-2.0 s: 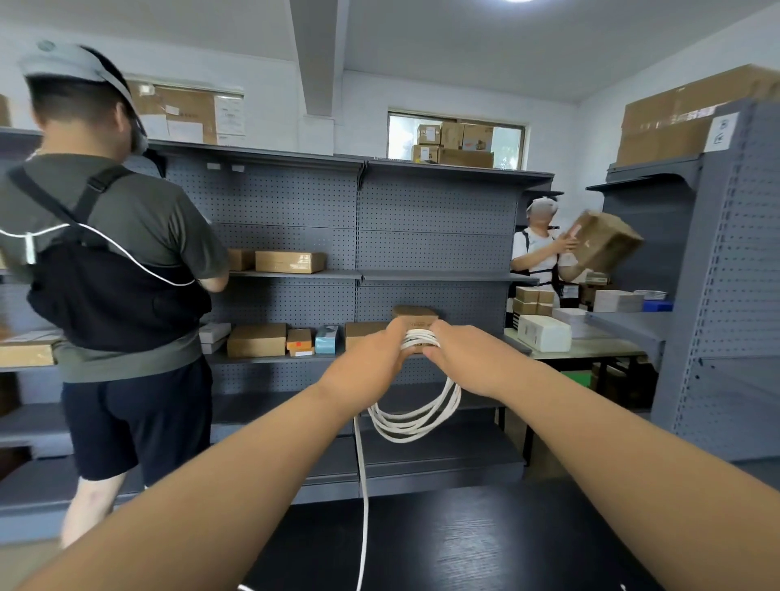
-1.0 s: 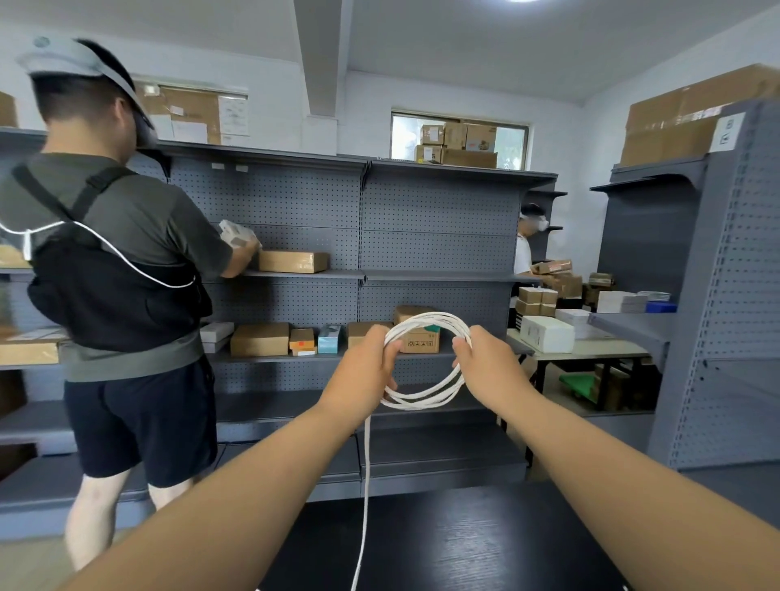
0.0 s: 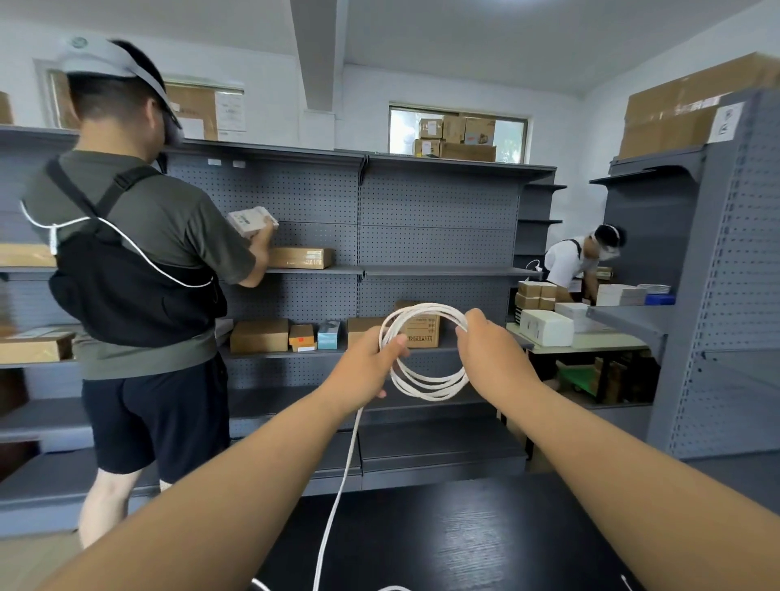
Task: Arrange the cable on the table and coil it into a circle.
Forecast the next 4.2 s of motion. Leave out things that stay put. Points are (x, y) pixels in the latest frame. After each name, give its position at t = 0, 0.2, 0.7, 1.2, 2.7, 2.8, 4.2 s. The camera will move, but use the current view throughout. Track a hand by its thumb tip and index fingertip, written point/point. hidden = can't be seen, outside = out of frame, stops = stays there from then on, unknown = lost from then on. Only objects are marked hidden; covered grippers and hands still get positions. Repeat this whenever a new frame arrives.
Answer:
white cable: (424, 353) (427, 344) (421, 350) (419, 383) (436, 373) (436, 371) (434, 378)
left hand: (403, 330)/(407, 341) (400, 328)/(405, 344) (378, 331)/(389, 329) (402, 347)/(400, 336) (415, 345)/(407, 334) (416, 343)/(409, 340) (435, 389)/(404, 330)
right hand: (462, 329)/(463, 330) (462, 322)/(467, 331) (440, 333)/(443, 335) (441, 342)/(438, 342) (470, 340)/(471, 348) (469, 340)/(474, 350) (469, 341)/(461, 343)

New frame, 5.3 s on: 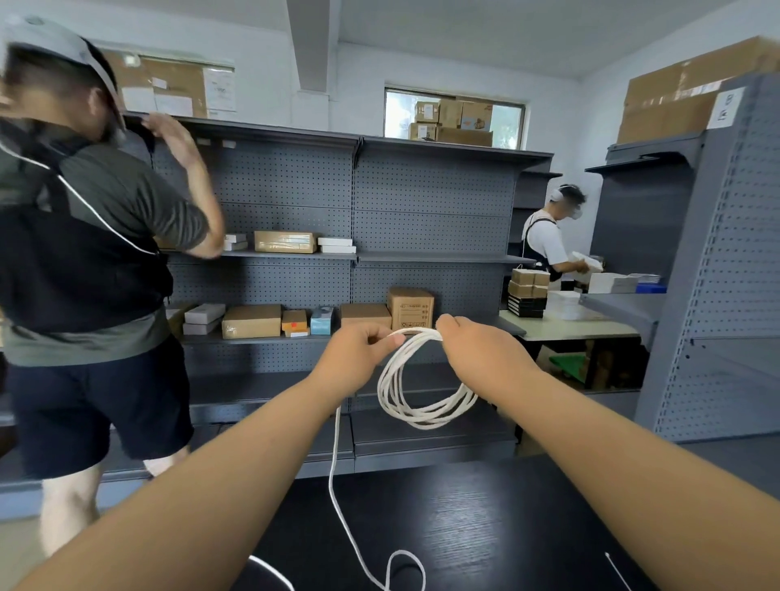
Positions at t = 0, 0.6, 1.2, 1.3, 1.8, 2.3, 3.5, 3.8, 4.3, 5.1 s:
white cable: (425, 379) (438, 352) (435, 353) (436, 352) (427, 357) (424, 362) (426, 369) (438, 359) (429, 353) (425, 378)
left hand: (404, 332)/(402, 348) (391, 326)/(410, 336) (391, 327)/(415, 335) (398, 324)/(417, 339) (393, 319)/(407, 328) (405, 318)/(412, 333) (421, 341)/(409, 337) (423, 348)/(416, 349) (414, 318)/(414, 318) (409, 345)/(416, 339)
right hand: (461, 339)/(446, 332) (473, 319)/(477, 330) (472, 321)/(476, 323) (472, 323)/(475, 323) (443, 342)/(457, 322) (448, 329)/(456, 332) (452, 332)/(455, 335) (471, 330)/(470, 325) (460, 322)/(468, 328) (435, 339)/(441, 330)

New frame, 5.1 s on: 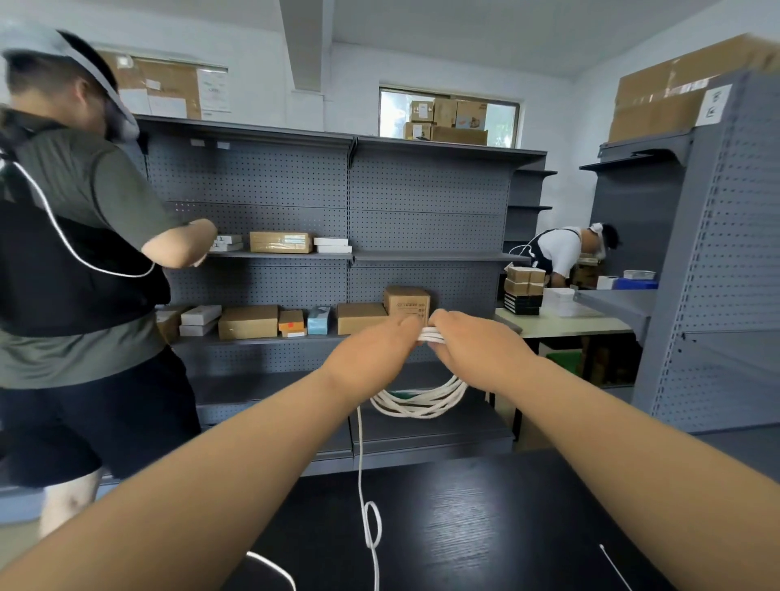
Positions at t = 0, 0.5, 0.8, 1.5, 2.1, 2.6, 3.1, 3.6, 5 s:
white cable: (418, 374) (417, 360) (413, 370) (420, 373) (418, 382) (428, 362) (447, 354) (453, 346) (492, 363)
left hand: (402, 342)/(409, 336) (401, 331)/(396, 334) (380, 333)/(382, 335) (405, 340)/(400, 344) (409, 357)/(409, 342) (421, 350)/(405, 363) (397, 333)/(409, 359) (404, 315)/(422, 329) (459, 318)/(457, 313)
right hand: (427, 336)/(433, 327) (450, 325)/(457, 338) (437, 340)/(448, 351) (442, 336)/(451, 347) (443, 342)/(449, 351) (465, 328)/(470, 340) (486, 322)/(490, 333) (493, 319)/(493, 335) (490, 333)/(489, 320)

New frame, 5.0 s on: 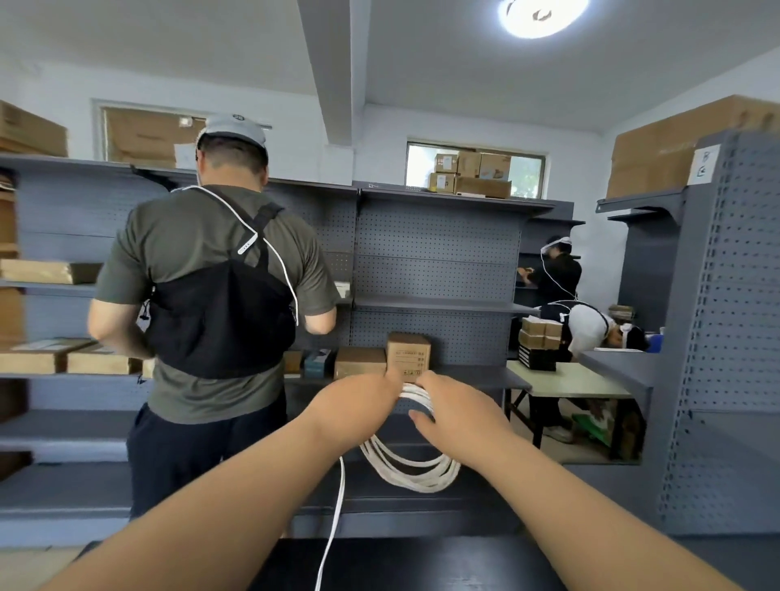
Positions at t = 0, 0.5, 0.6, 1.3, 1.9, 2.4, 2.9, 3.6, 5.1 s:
white cable: (411, 439) (400, 437) (399, 431) (394, 454) (402, 445) (406, 427) (407, 441) (408, 440) (393, 468)
left hand: (381, 384)/(385, 378) (380, 387)/(371, 396) (378, 386)/(371, 398) (376, 406)/(371, 409) (385, 429)/(368, 434) (382, 397)/(371, 405) (378, 429)/(366, 410) (368, 399)/(351, 442) (373, 421)/(369, 418)
right hand: (407, 405)/(414, 389) (410, 389)/(417, 398) (414, 385)/(419, 396) (413, 410)/(418, 408) (437, 405)/(441, 423) (443, 401)/(441, 418) (446, 409)/(449, 422) (444, 400)/(445, 413) (402, 431)/(415, 433)

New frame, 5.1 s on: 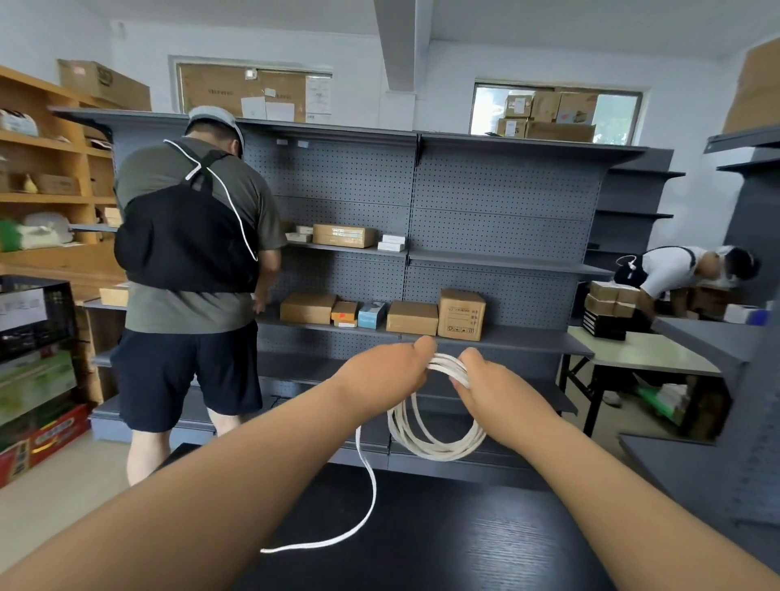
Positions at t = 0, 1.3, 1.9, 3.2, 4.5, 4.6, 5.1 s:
white cable: (436, 407) (441, 386) (440, 380) (445, 403) (380, 399) (376, 395) (332, 406)
left hand: (419, 361)/(415, 358) (427, 354)/(416, 356) (417, 352)/(408, 360) (425, 361)/(419, 360) (368, 368)/(365, 362) (357, 368)/(352, 367) (314, 375)/(304, 387)
right hand: (447, 374)/(461, 377) (455, 374)/(466, 355) (462, 350)/(474, 364) (454, 359)/(464, 367) (411, 365)/(409, 368) (411, 365)/(405, 369) (374, 383)/(362, 385)

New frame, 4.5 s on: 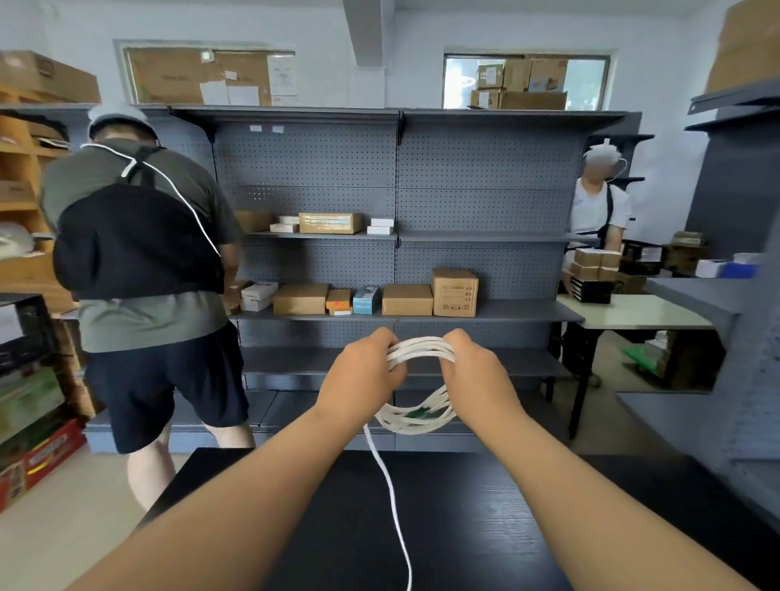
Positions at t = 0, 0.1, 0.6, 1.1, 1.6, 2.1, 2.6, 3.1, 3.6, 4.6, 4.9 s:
white cable: (417, 385) (413, 382) (370, 397) (351, 401) (364, 394) (346, 405) (362, 403) (369, 386) (376, 392) (362, 398) (368, 379)
left hand: (402, 356)/(397, 350) (390, 357)/(385, 357) (349, 368)/(340, 381) (348, 366)/(341, 359) (336, 367)/(331, 368) (337, 365)/(331, 357) (346, 380)/(337, 386) (366, 355)/(361, 345) (369, 362)/(363, 359) (350, 353)/(346, 348) (344, 343)/(340, 352)
right hand: (445, 349)/(442, 352) (445, 349)/(439, 353) (408, 370)/(398, 374) (367, 369)/(368, 370) (391, 363)/(381, 370) (361, 371)/(358, 362) (393, 364)/(389, 372) (385, 364)/(386, 343) (408, 351)/(406, 359) (376, 357)/(379, 361) (395, 349)/(391, 359)

